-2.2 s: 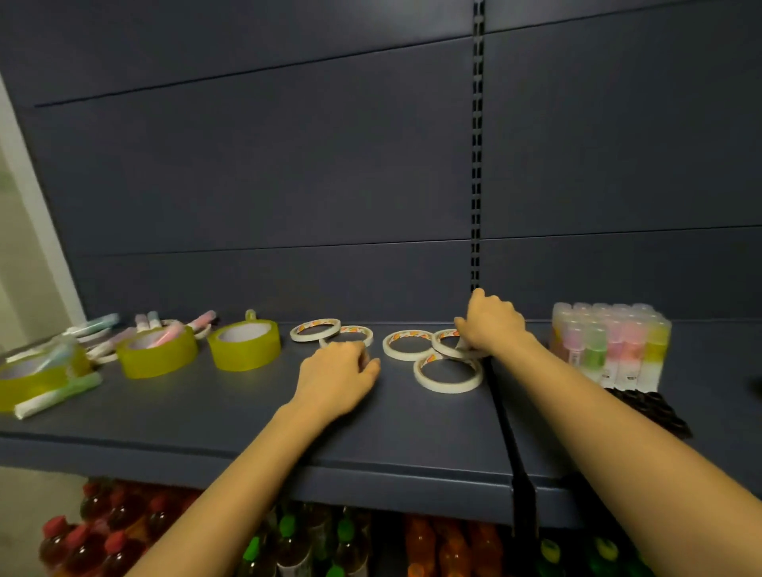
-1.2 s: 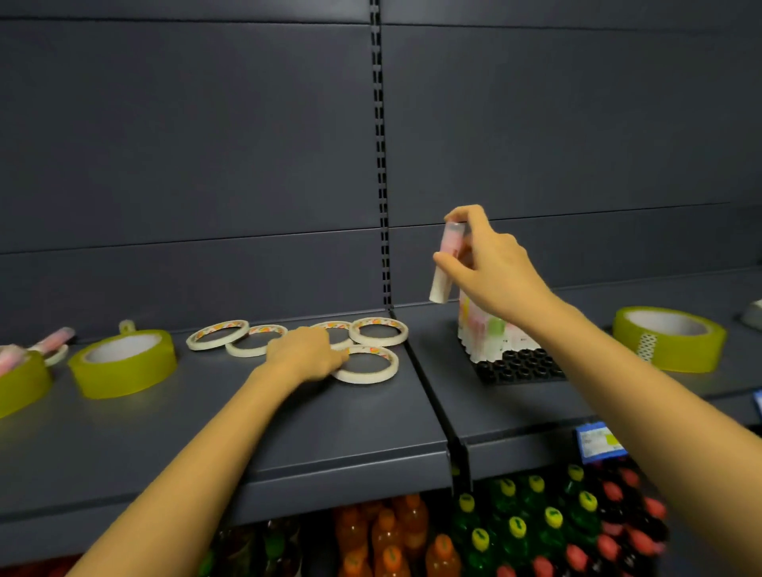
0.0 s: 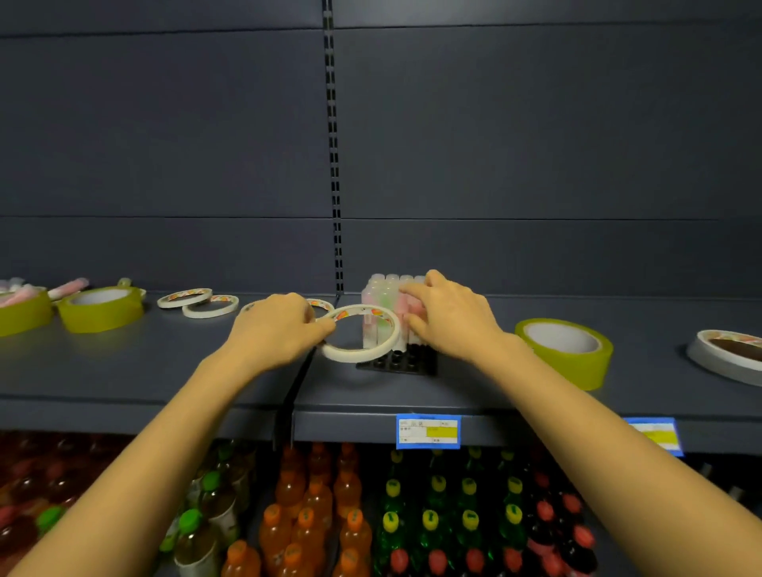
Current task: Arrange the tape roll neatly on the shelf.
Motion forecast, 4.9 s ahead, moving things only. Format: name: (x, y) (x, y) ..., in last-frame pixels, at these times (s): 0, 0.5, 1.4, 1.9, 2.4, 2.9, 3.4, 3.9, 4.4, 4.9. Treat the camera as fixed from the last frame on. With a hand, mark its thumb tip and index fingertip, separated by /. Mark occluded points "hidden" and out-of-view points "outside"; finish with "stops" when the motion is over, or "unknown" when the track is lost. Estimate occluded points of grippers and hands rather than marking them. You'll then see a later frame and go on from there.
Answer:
thin white tape roll: (360, 333) (528, 333) (760, 346) (756, 351) stops
thin white tape roll: (314, 308) (314, 308) (314, 308) (314, 308) (314, 308) (314, 308) (307, 313) (286, 273) (316, 282) (528, 346)
thin white tape roll: (254, 308) (254, 308) (254, 308) (254, 308) (254, 308) (254, 308) (254, 308) (254, 308) (257, 309) (371, 291)
left hand: (331, 316)/(305, 339) (493, 309)/(465, 327) (724, 317)/(694, 333) (512, 350)/(480, 348) (199, 441)/(162, 447) (100, 401)/(73, 408) (167, 321)/(155, 328) (250, 294)/(231, 312) (242, 295)/(216, 309) (340, 274)/(306, 292)
right hand: (404, 304)/(400, 277) (578, 313)/(563, 295) outside (620, 341)/(590, 327) (335, 398)/(319, 373) (290, 328)/(289, 328) (318, 297)/(324, 297) (308, 251)/(312, 248) (342, 256)/(354, 265) (574, 329)/(592, 347)

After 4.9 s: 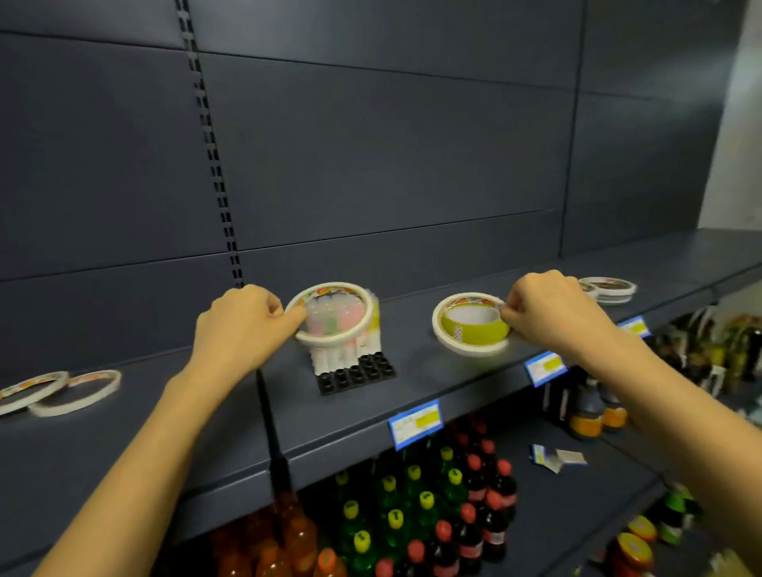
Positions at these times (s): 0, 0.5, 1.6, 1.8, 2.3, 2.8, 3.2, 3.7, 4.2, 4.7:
thin white tape roll: (474, 324) (709, 324) (620, 277) (608, 281) stops
thin white tape roll: (330, 313) (561, 313) (563, 286) stops
left hand: (298, 303)/(270, 329) (537, 303)/(524, 330) (549, 270)/(539, 286) (548, 260)/(536, 274) (511, 292)/(496, 300) (415, 414)/(389, 438) (191, 564)/outside outside outside (5, 390)/outside
right hand: (504, 301)/(516, 311) (732, 307)/(750, 324) (634, 269)/(640, 277) (611, 270)/(623, 274) (559, 274)/(539, 267) (466, 357)/(437, 347) (311, 399)/(284, 403) (154, 392)/(139, 393) (121, 362)/(132, 359) (120, 360)/(147, 368)

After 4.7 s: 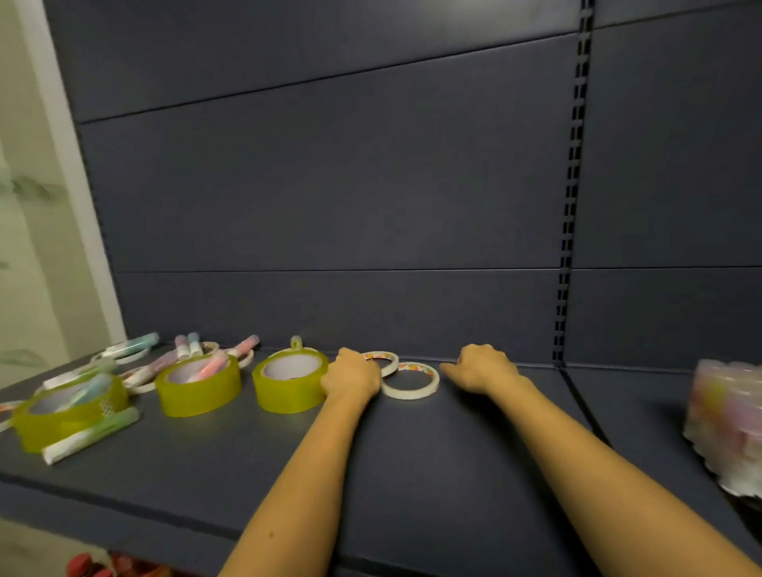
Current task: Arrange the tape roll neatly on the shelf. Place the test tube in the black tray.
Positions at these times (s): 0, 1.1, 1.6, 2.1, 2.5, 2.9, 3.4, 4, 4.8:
thin white tape roll: (376, 363) (463, 344) outside hidden outside outside stops
thin white tape roll: (410, 379) (582, 471) hidden hidden hidden hidden hidden hidden hidden
left hand: (363, 360)/(341, 356) (435, 337)/(417, 326) outside outside outside outside outside unknown
right hand: (442, 362)/(460, 377) (621, 447)/(687, 501) unknown

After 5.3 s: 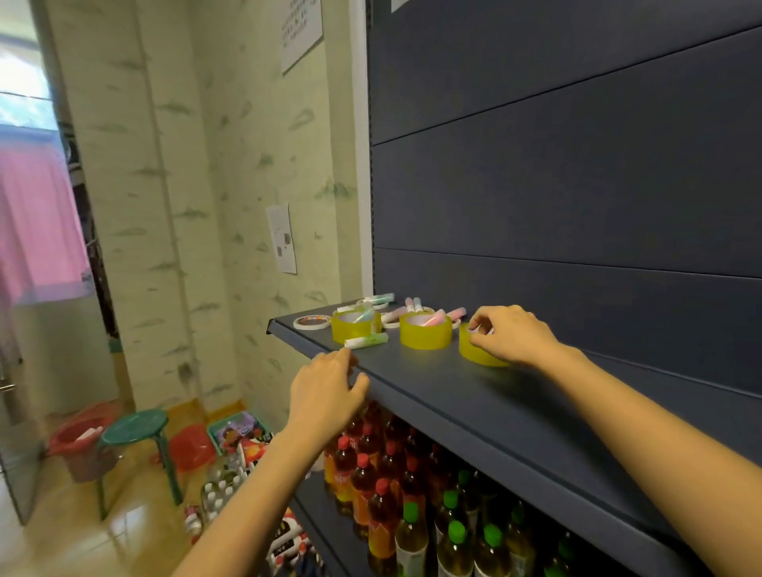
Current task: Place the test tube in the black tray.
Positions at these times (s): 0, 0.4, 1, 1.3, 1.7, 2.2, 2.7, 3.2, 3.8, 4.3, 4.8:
green-capped tube: (366, 340) (366, 340) (373, 329) (363, 322) (393, 302) (639, 368) outside outside outside outside outside
pink-capped tube: (433, 319) (433, 319) (433, 320) (429, 320) (446, 283) outside hidden hidden outside outside outside
left hand: (364, 363)/(354, 360) (363, 338)/(367, 327) (374, 322)/(368, 323) (366, 312)/(363, 308) (397, 296)/(387, 284) (650, 363)/(633, 339) outside outside outside outside (535, 416)/(517, 394)
right hand: (470, 329)/(463, 324) (451, 315)/(449, 310) (436, 313)/(439, 302) (415, 318)/(435, 311) (448, 273)/(455, 269) outside unknown

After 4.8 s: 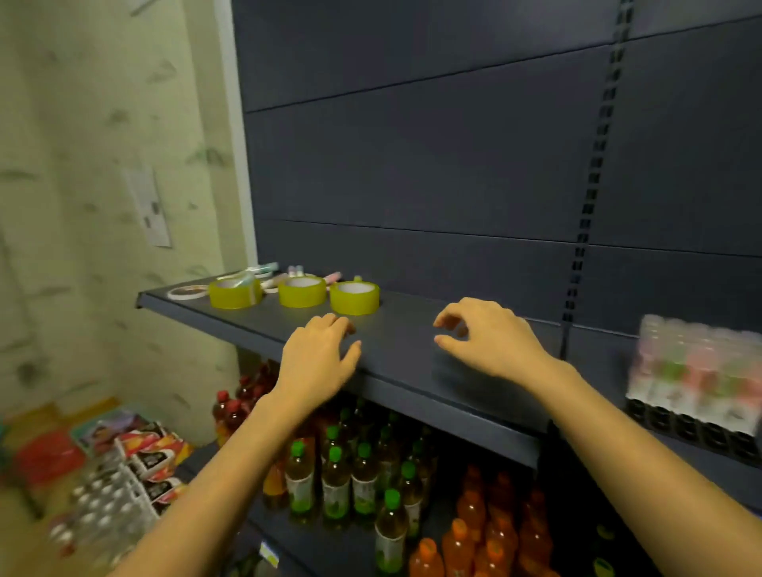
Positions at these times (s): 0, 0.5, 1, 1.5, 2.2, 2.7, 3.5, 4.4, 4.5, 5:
wide yellow tape roll: (302, 292) (302, 292) (302, 292) (303, 276) (377, 306) (590, 409) outside outside stops
wide yellow tape roll: (355, 297) (355, 297) (355, 297) (356, 299) (431, 342) outside hidden outside outside outside
left hand: (362, 334)/(353, 323) (234, 308)/(233, 302) (282, 277)/(270, 272) (290, 267)/(288, 267) (365, 288)/(370, 283) (551, 366)/(567, 361) outside outside outside (716, 422)/(682, 401)
right hand: (432, 327)/(429, 318) (324, 298)/(325, 294) (365, 273)/(367, 270) (361, 289)/(376, 298) (461, 335)/(462, 353) outside unknown

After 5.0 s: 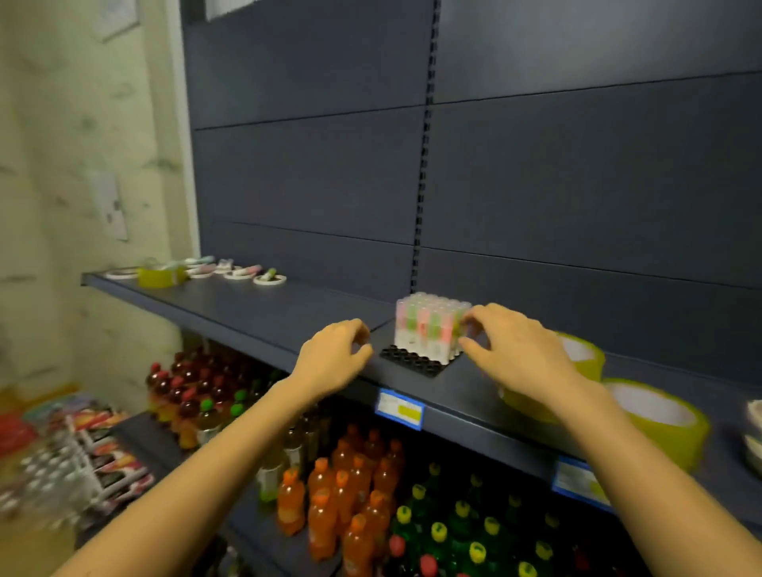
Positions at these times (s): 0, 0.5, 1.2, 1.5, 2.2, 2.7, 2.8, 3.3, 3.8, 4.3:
wide yellow tape roll: (161, 276) (161, 276) (161, 276) (161, 276) (161, 276) (158, 274) (157, 272) (219, 274) (288, 314) (329, 310)
blue-capped tube: (161, 264) (161, 264) (161, 264) (161, 264) (168, 267) (171, 247) (177, 252) (223, 280) (332, 329) (375, 318)
left hand: (369, 337)/(368, 329) (167, 329)/(165, 324) (34, 304)/(41, 302) (51, 289)/(57, 288) (108, 261)/(114, 262) (152, 266)/(142, 276) (153, 262)/(140, 270) (208, 258)/(201, 269) (273, 293)/(260, 302) (310, 285)/(308, 295)
right hand: (459, 324)/(458, 311) (253, 320)/(257, 305) (159, 288)/(168, 282) (157, 270)/(161, 270) (160, 268)/(167, 262) (174, 243)/(177, 237) (180, 247)/(182, 241) (230, 273)/(230, 263) (337, 313)/(348, 304) (380, 306)/(391, 296)

